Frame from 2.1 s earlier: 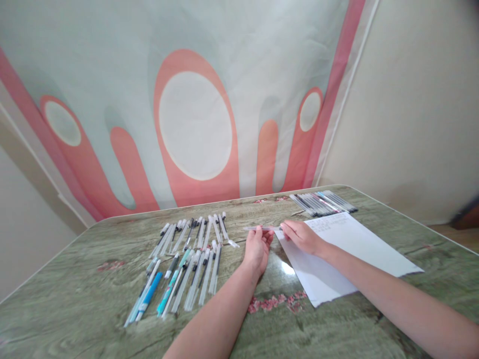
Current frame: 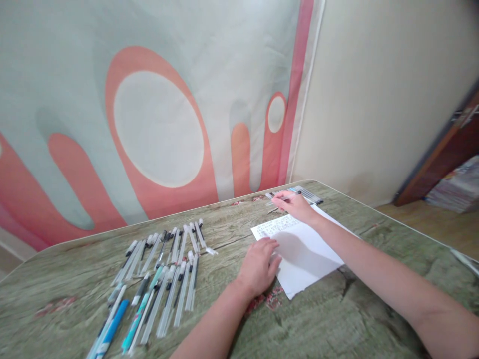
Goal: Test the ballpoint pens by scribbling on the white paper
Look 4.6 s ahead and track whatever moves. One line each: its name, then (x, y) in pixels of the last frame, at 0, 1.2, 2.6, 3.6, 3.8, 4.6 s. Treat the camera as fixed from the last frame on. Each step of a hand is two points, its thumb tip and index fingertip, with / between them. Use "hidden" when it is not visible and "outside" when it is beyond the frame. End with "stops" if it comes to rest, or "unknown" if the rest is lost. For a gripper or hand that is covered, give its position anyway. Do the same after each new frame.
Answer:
clear ballpoint pen: (281, 198) (322, 208) (323, 208) (317, 211) (288, 217) (245, 237)
left hand: (282, 260)/(283, 247) (286, 268)/(287, 252) (285, 269)/(283, 253) (253, 257)/(253, 248) (218, 252)/(223, 247) (211, 254)/(217, 246)
right hand: (277, 200)/(274, 202) (309, 213)/(312, 218) (310, 213)/(312, 218) (305, 213)/(303, 211) (281, 218)/(277, 218) (246, 232)/(244, 236)

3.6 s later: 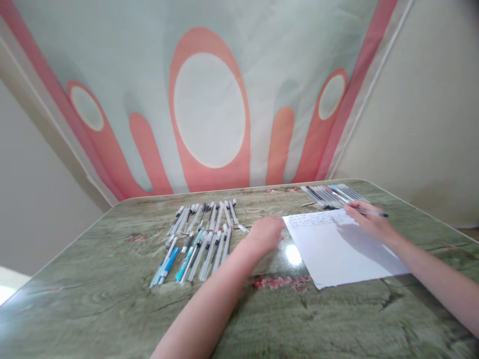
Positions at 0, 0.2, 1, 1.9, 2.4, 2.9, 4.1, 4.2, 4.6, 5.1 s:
clear ballpoint pen: (364, 210) (328, 209) (276, 220) (272, 218) (274, 221) (276, 219) hidden hidden hidden hidden
translucent white pen cap: (243, 228) (244, 228) (245, 225) (256, 220) (260, 224) (263, 222) hidden hidden hidden hidden
left hand: (283, 239)/(283, 231) (250, 227)/(255, 224) (243, 228)/(249, 222) (256, 223)/(258, 219) (267, 225)/(266, 228) (265, 224)/(265, 225) (277, 244)/(273, 247) (277, 246)/(273, 247) (226, 234)/(229, 235) (228, 249)/(230, 239)
right hand: (347, 209)/(345, 208) (320, 209)/(313, 209) (279, 216)/(276, 218) (278, 214)/(272, 216) (279, 213)/(270, 220) (279, 211)/(271, 218) (316, 201)/(319, 202) (315, 202)/(319, 203) (312, 198)/(313, 200) (292, 204)/(290, 205)

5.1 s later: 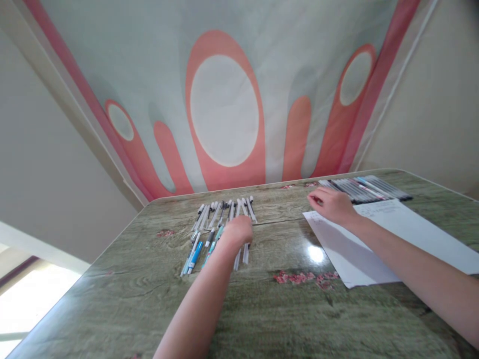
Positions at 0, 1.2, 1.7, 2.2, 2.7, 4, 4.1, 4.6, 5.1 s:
clear ballpoint pen: (246, 249) (281, 223) (279, 216) (253, 209) (254, 209) (271, 204) (274, 205) (283, 211) (276, 210)
thin black ink refill: (317, 200) (282, 218) (281, 213) (287, 206) (287, 206) hidden hidden hidden hidden
left hand: (248, 243)/(249, 234) (286, 218)/(283, 221) (281, 214)/(278, 215) (248, 207)/(249, 208) (247, 207)/(248, 209) (272, 200)/(281, 204) (274, 200)/(284, 204) (285, 204)/(295, 210) (276, 208)/(280, 209)
right hand: (312, 199)/(310, 200) (296, 221)/(296, 227) (295, 218)/(297, 224) (300, 209)/(296, 211) (300, 209)/(297, 211) unknown

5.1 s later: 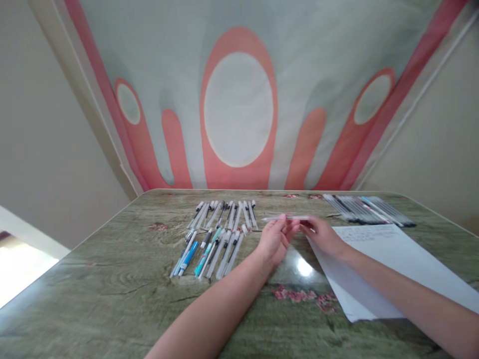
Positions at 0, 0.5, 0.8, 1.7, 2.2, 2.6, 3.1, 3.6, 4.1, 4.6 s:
right hand: (298, 227)/(296, 226) (311, 222)/(308, 219) (311, 222)/(307, 220) (309, 224)/(305, 221) (310, 225)/(304, 223) (309, 226)/(305, 227) (309, 227)/(305, 227) (308, 226)/(306, 231) (309, 226)/(311, 238) (309, 227)/(308, 234)

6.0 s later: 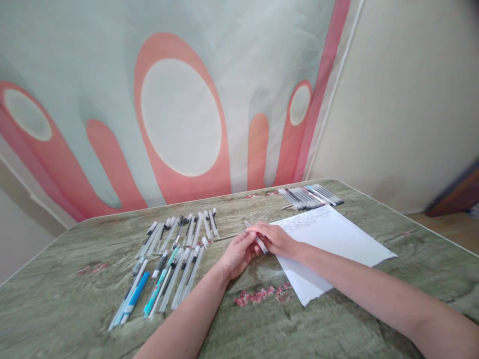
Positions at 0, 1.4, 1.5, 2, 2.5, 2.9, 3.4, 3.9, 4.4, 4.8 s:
clear ballpoint pen: (258, 240) (339, 211) (340, 211) (340, 212) (340, 211) (341, 210) (248, 235) (212, 240) (244, 216) (257, 230)
translucent white pen cap: (205, 242) (205, 242) (205, 242) (205, 242) (205, 242) (205, 242) (205, 242) (204, 246) (235, 220) (247, 229)
left hand: (256, 234)/(259, 237) (282, 264)/(290, 261) (282, 262)/(290, 262) (281, 262)/(287, 262) (281, 262)/(287, 262) (281, 262)/(286, 262) (270, 252)/(272, 259) (274, 263)/(278, 262) (250, 232)/(258, 238) (247, 229)/(249, 231)
right hand: (259, 238)/(248, 231) (326, 212)/(328, 217) (326, 213)/(328, 217) (327, 213)/(329, 217) (328, 213)/(329, 216) (325, 209)/(326, 212) (233, 238)/(228, 228) (209, 251)/(200, 243) (238, 226)/(239, 211) (252, 235)/(253, 225)

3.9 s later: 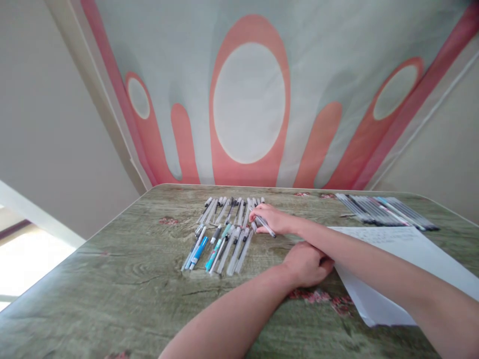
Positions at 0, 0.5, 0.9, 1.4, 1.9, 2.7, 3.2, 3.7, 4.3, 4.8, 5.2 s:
clear ballpoint pen: (263, 223) (309, 208) (323, 226) (342, 229) (330, 237) (316, 233) (307, 225) (303, 222) (327, 201) (349, 202) (347, 203)
translucent white pen cap: (254, 226) (294, 209) (304, 222) (295, 218) (296, 219) (292, 216) (290, 213) (287, 212) (313, 190) (340, 194) (340, 195)
left hand: (334, 265)/(337, 267) (308, 226)/(315, 235) (307, 222)/(305, 225) (298, 218)/(293, 214) (297, 218)/(292, 215) (299, 219)/(286, 211) (303, 221)/(285, 208) (297, 218)/(280, 207) (299, 220)/(280, 207) (301, 224)/(289, 212) (302, 226)/(292, 215)
right hand: (259, 232)/(252, 223) (299, 216)/(301, 202) (311, 230)/(313, 220) (321, 229)/(310, 217) (313, 236)/(309, 232) (310, 243)/(303, 230) (311, 239)/(302, 234) (307, 239)/(298, 231) (334, 213)/(334, 216) (354, 212)/(357, 212) (354, 211)/(358, 212)

